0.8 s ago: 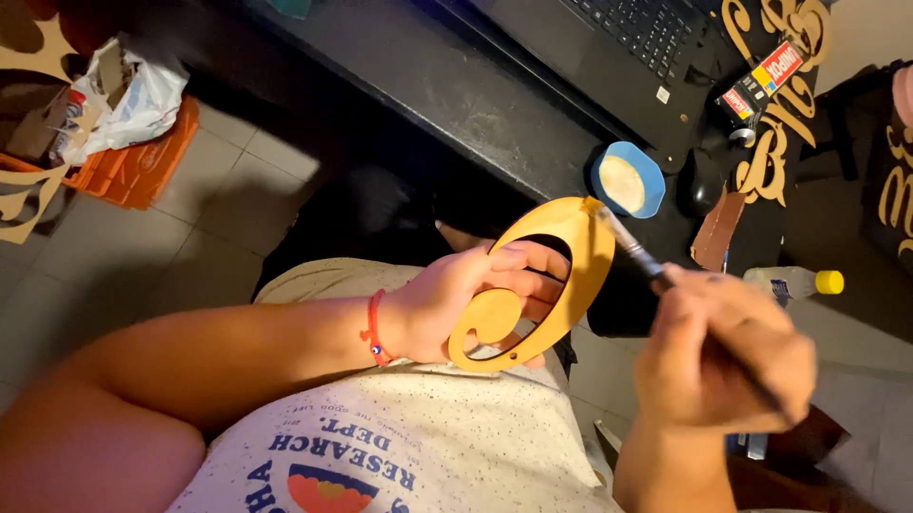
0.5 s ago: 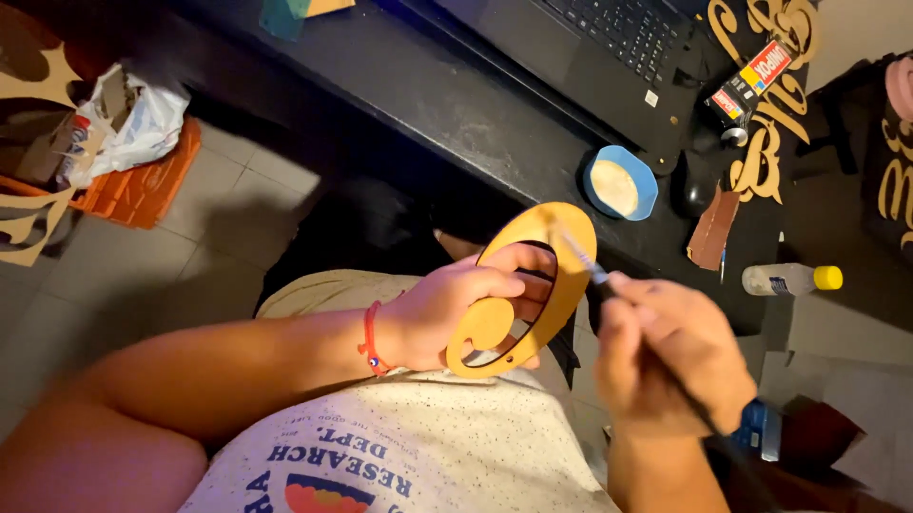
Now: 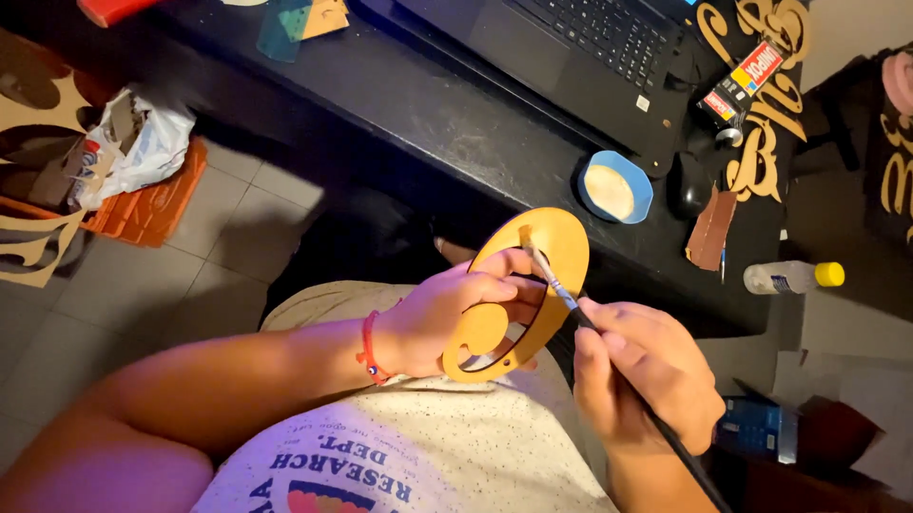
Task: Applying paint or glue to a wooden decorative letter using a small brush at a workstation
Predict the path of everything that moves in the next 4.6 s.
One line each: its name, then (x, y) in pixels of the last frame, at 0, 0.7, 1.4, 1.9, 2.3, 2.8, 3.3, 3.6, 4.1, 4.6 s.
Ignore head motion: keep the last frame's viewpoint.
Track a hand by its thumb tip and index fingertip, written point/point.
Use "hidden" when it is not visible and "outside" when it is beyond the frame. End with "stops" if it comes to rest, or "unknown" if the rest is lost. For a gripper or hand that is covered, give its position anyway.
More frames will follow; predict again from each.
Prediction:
wooden cursive letter O: (516, 295) (522, 300) (517, 301) (518, 311) (519, 314) (523, 307) (521, 293) (525, 297) stops
black-handled paintbrush: (631, 385) (713, 339) (764, 301) (787, 298) (762, 271) (735, 221) (611, 379) (596, 391) (655, 386) (732, 377)
left hand: (516, 299)/(551, 286) (525, 296)/(559, 286) (517, 306)/(555, 294) (522, 315)/(561, 309) (521, 319)/(557, 309) (525, 314)/(563, 303) (518, 302)/(555, 285) (521, 302)/(557, 281) (527, 303)/(564, 283) (534, 301)/(568, 286)
right hand: (601, 332)/(618, 341) (672, 293)/(681, 320) (701, 297)/(726, 291) (747, 293)/(789, 283) (729, 275)/(745, 263) (679, 220)/(704, 224) (578, 351)/(601, 341) (574, 361)/(587, 344) (615, 342)/(632, 350) (692, 328)/(677, 335)

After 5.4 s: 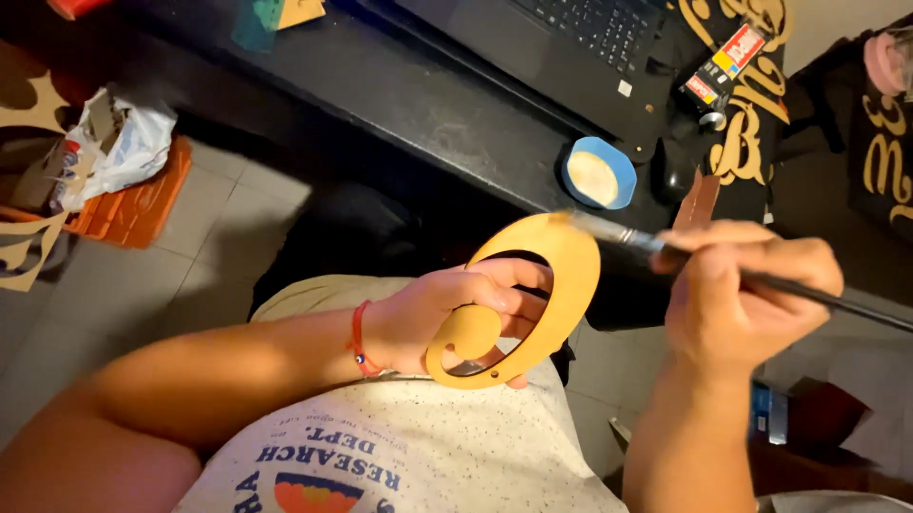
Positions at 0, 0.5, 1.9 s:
wooden cursive letter O: (515, 301) (515, 296) (515, 277)
black-handled paintbrush: (742, 275) (743, 262) (591, 364)
left hand: (517, 307)/(565, 296) (517, 303)/(569, 289) (505, 281)/(539, 268)
right hand: (710, 251)/(725, 267) (726, 241)/(750, 249) (581, 345)/(598, 338)

